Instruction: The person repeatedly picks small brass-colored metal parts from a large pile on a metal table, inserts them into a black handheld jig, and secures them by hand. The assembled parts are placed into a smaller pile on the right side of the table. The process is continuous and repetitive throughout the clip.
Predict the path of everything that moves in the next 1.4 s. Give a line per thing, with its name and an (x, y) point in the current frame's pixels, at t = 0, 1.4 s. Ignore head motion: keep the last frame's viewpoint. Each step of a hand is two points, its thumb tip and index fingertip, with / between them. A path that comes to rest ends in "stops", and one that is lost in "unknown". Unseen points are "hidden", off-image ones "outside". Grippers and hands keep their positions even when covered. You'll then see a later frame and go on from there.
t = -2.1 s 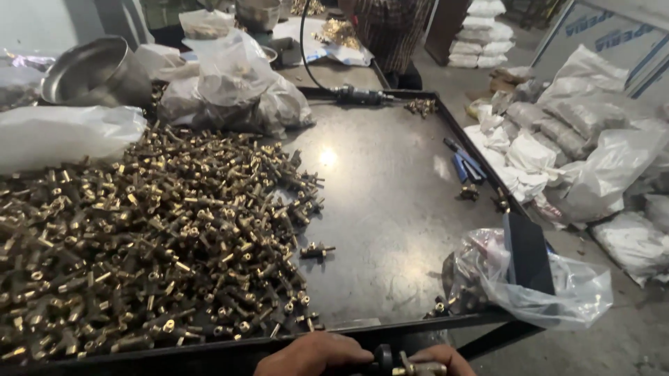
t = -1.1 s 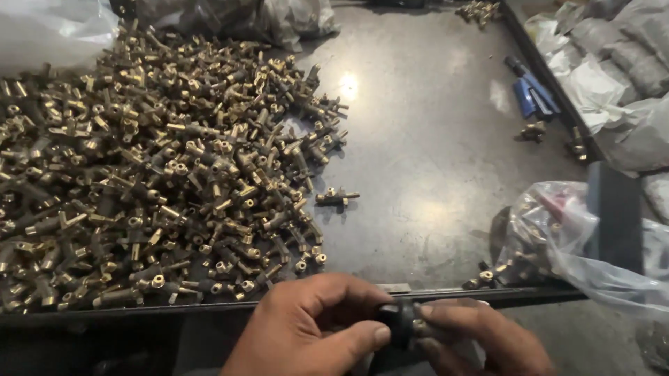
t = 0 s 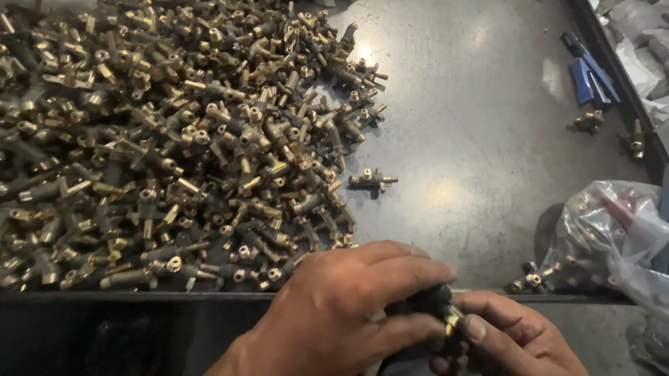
black round jig: (431, 303) (399, 264)
small brass valve: (453, 326) (438, 295)
left hand: (432, 325)/(444, 271) (417, 286)/(403, 236)
right hand: (473, 327)/(452, 309) (465, 315)/(464, 293)

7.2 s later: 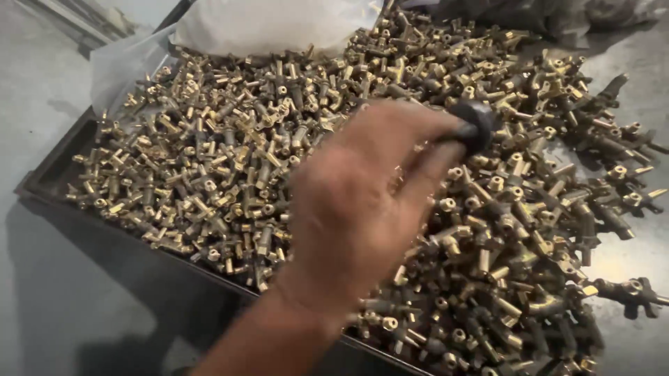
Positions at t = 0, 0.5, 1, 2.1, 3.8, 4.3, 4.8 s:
black round jig: (471, 126) (466, 144) (505, 159) (474, 234) outside (518, 355) (451, 318)
left hand: (463, 149)/(460, 133) (452, 153)/(445, 143) (479, 172)/(473, 151) (450, 248)/(451, 224) outside/(574, 367) unknown

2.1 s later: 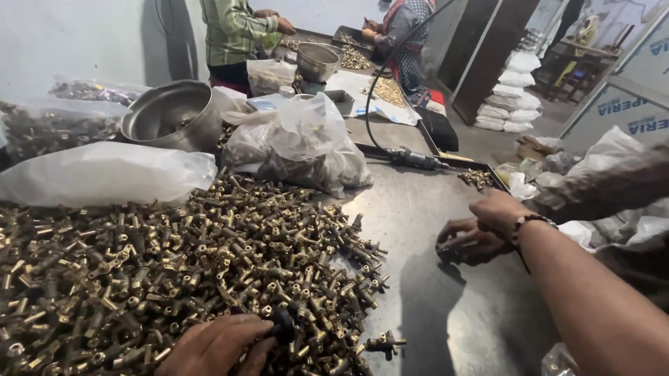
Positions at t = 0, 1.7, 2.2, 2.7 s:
black round jig: (280, 326) outside outside outside
left hand: (266, 345)/(262, 323) outside unknown

